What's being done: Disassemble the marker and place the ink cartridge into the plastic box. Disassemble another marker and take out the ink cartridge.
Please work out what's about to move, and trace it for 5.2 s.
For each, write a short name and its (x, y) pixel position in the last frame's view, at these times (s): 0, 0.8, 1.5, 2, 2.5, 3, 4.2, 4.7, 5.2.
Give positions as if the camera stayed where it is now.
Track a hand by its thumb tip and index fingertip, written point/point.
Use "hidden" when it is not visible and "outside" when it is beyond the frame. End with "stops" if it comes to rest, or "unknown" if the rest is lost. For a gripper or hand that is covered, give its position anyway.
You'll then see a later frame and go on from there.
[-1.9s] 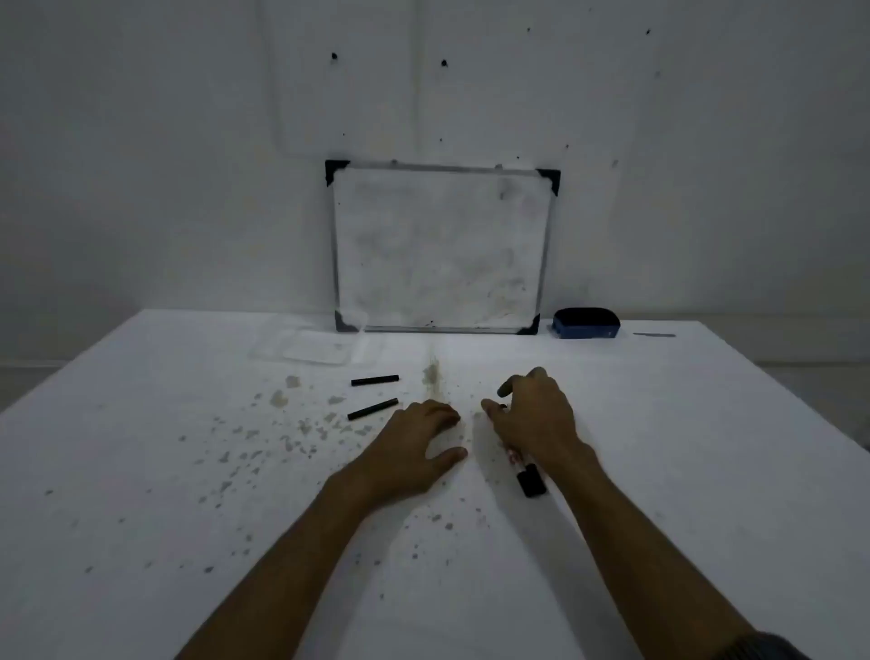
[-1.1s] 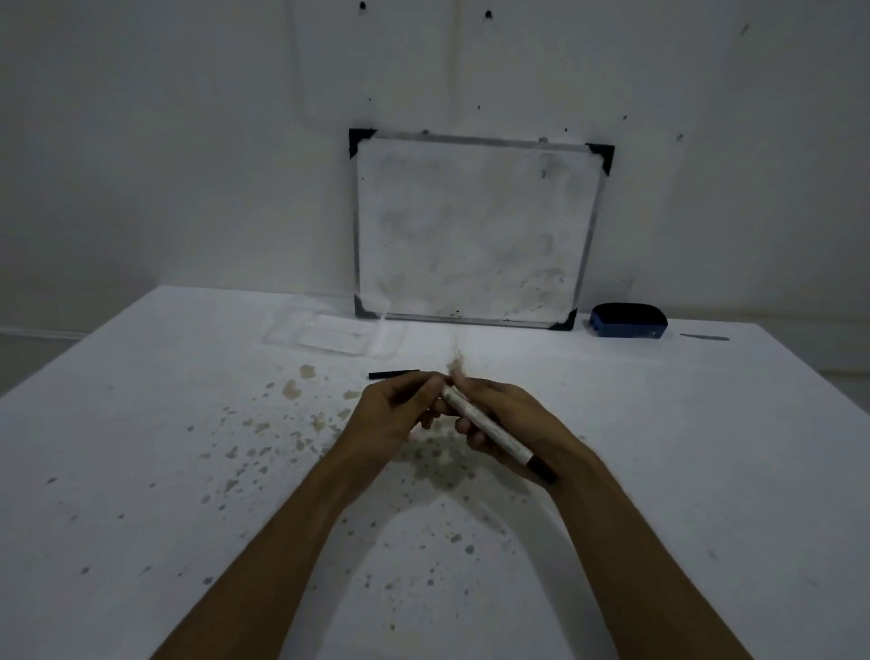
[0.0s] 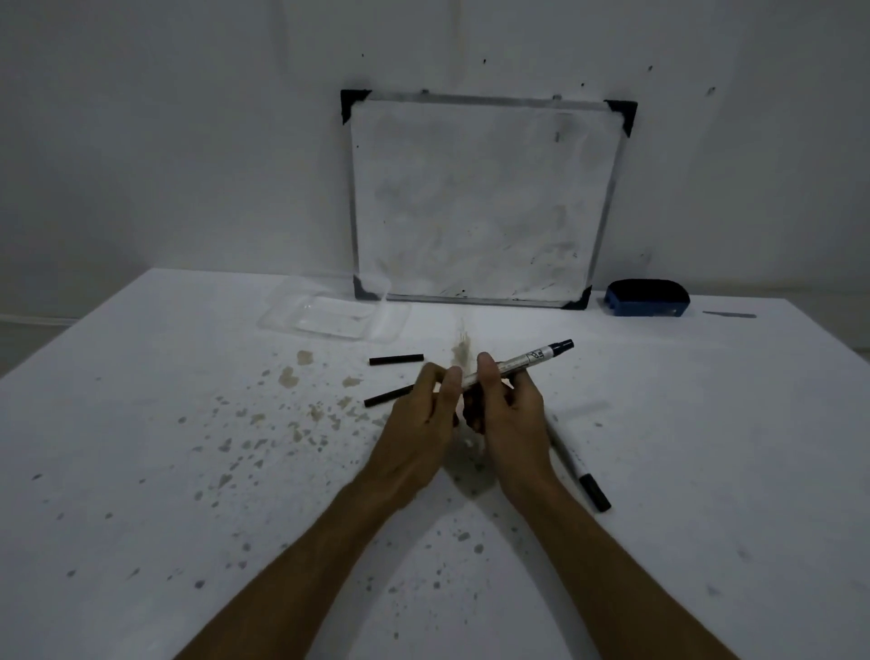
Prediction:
white marker with black cap and worn label: (514, 365) (533, 366) (522, 353) (488, 372) (530, 356) (499, 364) hidden hidden hidden
black ink cartridge: hidden hidden hidden (405, 416) (442, 396) (411, 367) (358, 329) (318, 299) (317, 308)
small white marker end plug: hidden (438, 383) (453, 410) stops
left hand: (454, 368)/(465, 400) (424, 366)/(419, 412) (419, 366)/(453, 360) (413, 368)/(460, 363) (442, 371)/(468, 374) (403, 356)/(420, 366) (282, 363)/(251, 353) (288, 362)/(255, 342) (296, 362)/(278, 352)
right hand: (483, 355)/(471, 375) (511, 350)/(494, 369) (493, 346)/(479, 365) (433, 387)/(428, 389) (501, 347)/(485, 371) (481, 382)/(495, 403) (374, 337)/(378, 336) (330, 303)/(340, 297) (333, 281)/(343, 284)

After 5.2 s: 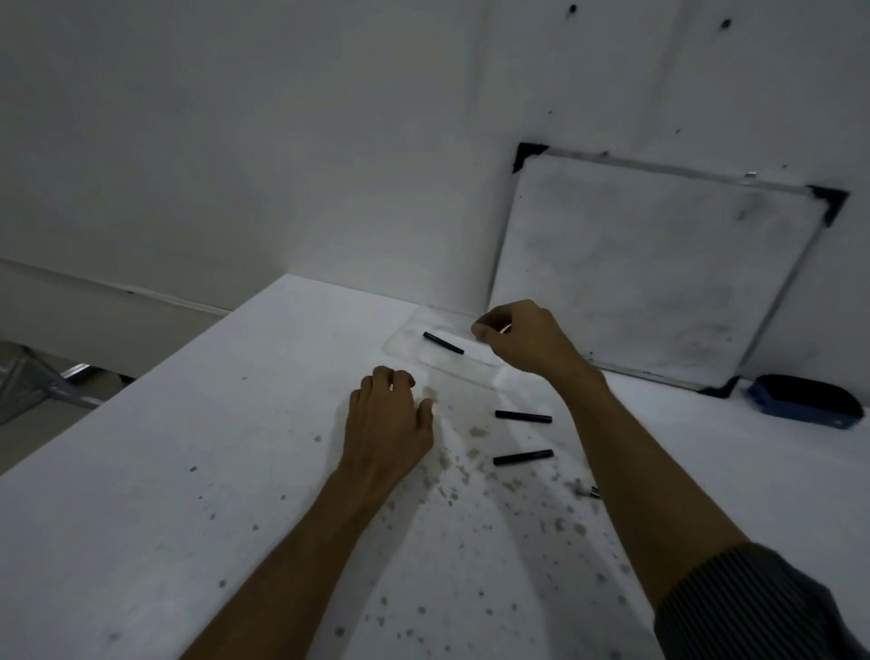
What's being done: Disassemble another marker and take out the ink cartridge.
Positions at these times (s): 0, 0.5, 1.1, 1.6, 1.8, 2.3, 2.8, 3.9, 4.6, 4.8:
white marker with black cap and worn label: hidden (630, 497) (612, 506) (515, 430) (465, 410) (460, 421) (516, 410) (538, 481) (529, 453) (534, 454)
black ink cartridge: (523, 416) (523, 416) (523, 416) (523, 416) (523, 416) (523, 415) (616, 418) (600, 459) hidden hidden
left hand: (428, 400)/(408, 385) (588, 517)/(579, 475) (612, 524)/(608, 464) (513, 436)/(513, 412) (464, 413)/(466, 409) (469, 411)/(474, 401) (518, 407)/(530, 397) (562, 481)/(574, 448) (536, 447)/(550, 427) (540, 452)/(555, 434)
right hand: (476, 325)/(481, 328) (637, 514)/(649, 488) (653, 504)/(640, 495) (638, 492)/(623, 487) (595, 474)/(593, 466) (529, 418)/(531, 412) (645, 436)/(631, 424) (623, 455)/(633, 438) (600, 472)/(598, 453) (579, 492)/(578, 467)

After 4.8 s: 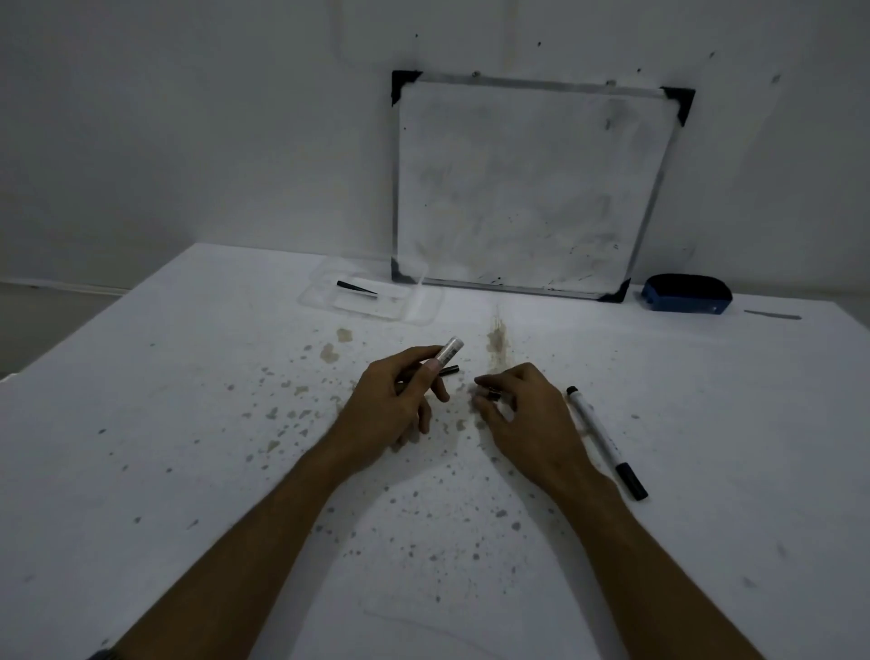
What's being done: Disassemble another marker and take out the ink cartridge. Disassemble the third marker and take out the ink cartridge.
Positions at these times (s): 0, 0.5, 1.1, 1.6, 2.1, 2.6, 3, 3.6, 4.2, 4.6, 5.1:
white marker with black cap and worn label: (430, 367) (445, 388) (448, 388) (451, 387) (460, 372) (562, 338) (633, 340) (632, 330) (625, 336) stops
white marker with black cap and black end: (606, 442) (606, 442) (606, 442) (606, 442) (606, 442) (606, 442) (606, 442) (606, 442) (600, 432) (527, 388) (534, 354)
small white marker end plug: (487, 395) (492, 364) (483, 366) hidden hidden hidden hidden hidden hidden hidden hidden
left hand: (433, 363)/(448, 346) (458, 383)/(466, 360) (458, 387)/(467, 360) (446, 378)/(467, 372) (458, 371)/(476, 369) (560, 313)/(563, 337) (551, 350)/(537, 334) (544, 356)/(533, 336) (540, 386)/(545, 360) (492, 359)/(503, 353) (490, 362)/(490, 364)
right hand: (476, 395)/(477, 375) (507, 356)/(496, 348) (494, 363)/(492, 350) (493, 365)/(482, 360) (492, 355)/(482, 339) (570, 361)/(574, 352) (637, 354)/(645, 357) (626, 334)/(654, 339) (570, 423)/(593, 416) (506, 367)/(506, 373) (516, 352)/(498, 354)

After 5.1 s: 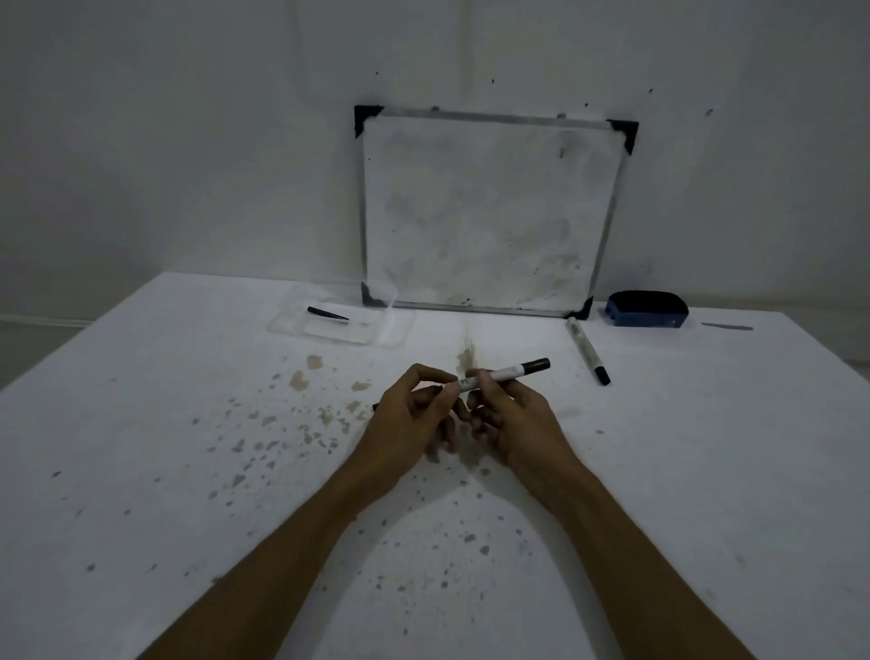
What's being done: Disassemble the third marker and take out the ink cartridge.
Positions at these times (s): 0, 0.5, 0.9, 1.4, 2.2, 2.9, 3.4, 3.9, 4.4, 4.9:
white marker with black cap and black end: (498, 376) (502, 383) (507, 380) (502, 374) (541, 374) (536, 374) (528, 373) (436, 401) (464, 387) (503, 378)
black ink cartridge: hidden hidden hidden hidden hidden hidden hidden hidden (400, 426) (429, 406)
small black marker end plug: hidden hidden hidden hidden (425, 389) (474, 410) (470, 455) stops
left hand: (455, 385)/(456, 386) (459, 392)/(457, 416) (456, 377)/(461, 417) (444, 370)/(442, 418) (408, 367)/(415, 410) (468, 403)/(465, 374) (407, 370)/(447, 375) (408, 374)/(459, 375) (411, 373)/(461, 380) (436, 378)/(453, 396)
right hand: (480, 374)/(464, 377) (482, 368)/(469, 396) (483, 363)/(474, 388) (482, 363)/(473, 386) (530, 357)/(513, 377) (522, 357)/(505, 373) (514, 357)/(498, 375) (402, 409)/(416, 431) (431, 394)/(441, 406) (479, 366)/(468, 387)

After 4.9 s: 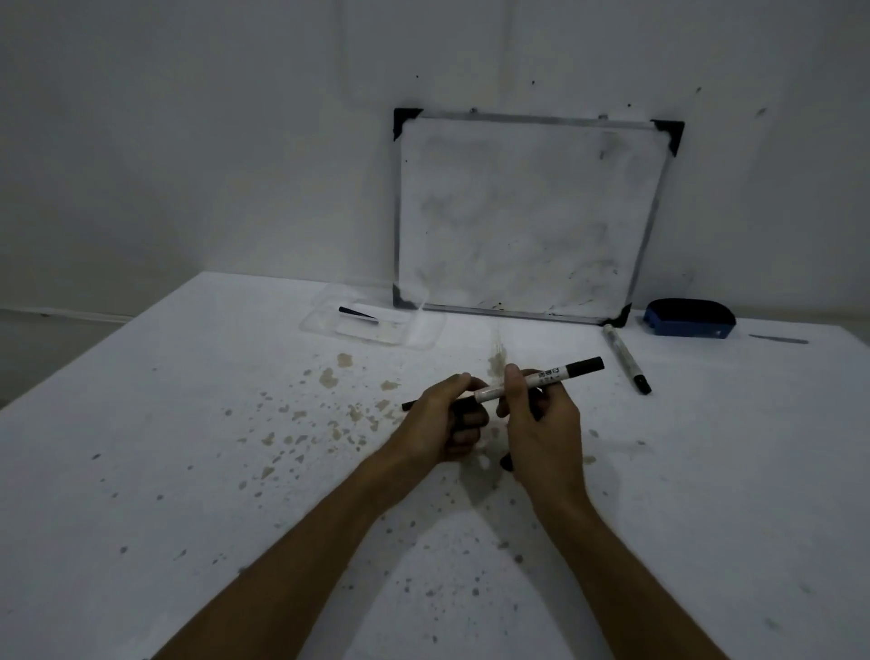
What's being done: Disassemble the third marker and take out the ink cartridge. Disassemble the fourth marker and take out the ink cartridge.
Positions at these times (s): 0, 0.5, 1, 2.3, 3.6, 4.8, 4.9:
white marker with black cap and black end: (538, 380) (561, 375) (541, 416) (500, 459) (524, 415) (395, 372) (402, 372)
black ink cartridge: (411, 406) (411, 406) (411, 406) (411, 406) hidden (443, 384) (467, 374)
black ink cartridge: (462, 404) (478, 383) (467, 369) (377, 306) stops
left hand: (468, 378)/(485, 397) (454, 369)/(462, 381) (447, 379)/(439, 384) (369, 300)/(366, 292) (455, 424)/(462, 405) (390, 372)/(395, 367) (398, 371)/(405, 372)
right hand: (514, 365)/(502, 388) (550, 381)/(546, 411) (533, 412)/(548, 398) (445, 330)/(441, 326) (549, 436)/(554, 434) (457, 386)/(457, 384) (482, 379)/(482, 377)

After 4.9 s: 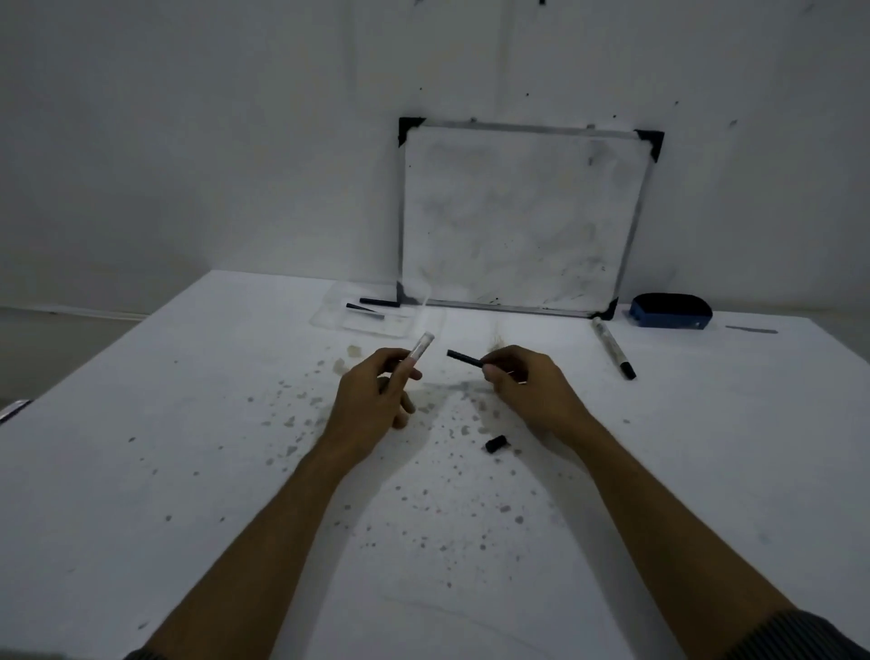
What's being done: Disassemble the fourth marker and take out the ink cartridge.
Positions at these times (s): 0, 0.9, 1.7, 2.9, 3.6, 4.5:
white marker with black cap and black end: (409, 361) (485, 364) (480, 358) (486, 361) (487, 379) (485, 377)
black ink cartridge: (470, 361) (540, 344) hidden hidden hidden hidden
small black marker end plug: (496, 444) (496, 444) (496, 444) (530, 353) (534, 362) (522, 362)
left hand: (408, 359)/(413, 360) (497, 358)/(499, 340) (482, 344)/(487, 371) (492, 361)/(497, 352) (502, 377)/(503, 361) (485, 365)/(497, 378)
right hand: (484, 365)/(483, 363) (555, 336)/(546, 333) (527, 343)/(519, 323) (539, 348)/(520, 349) (539, 355)/(526, 353) (527, 364)/(518, 350)

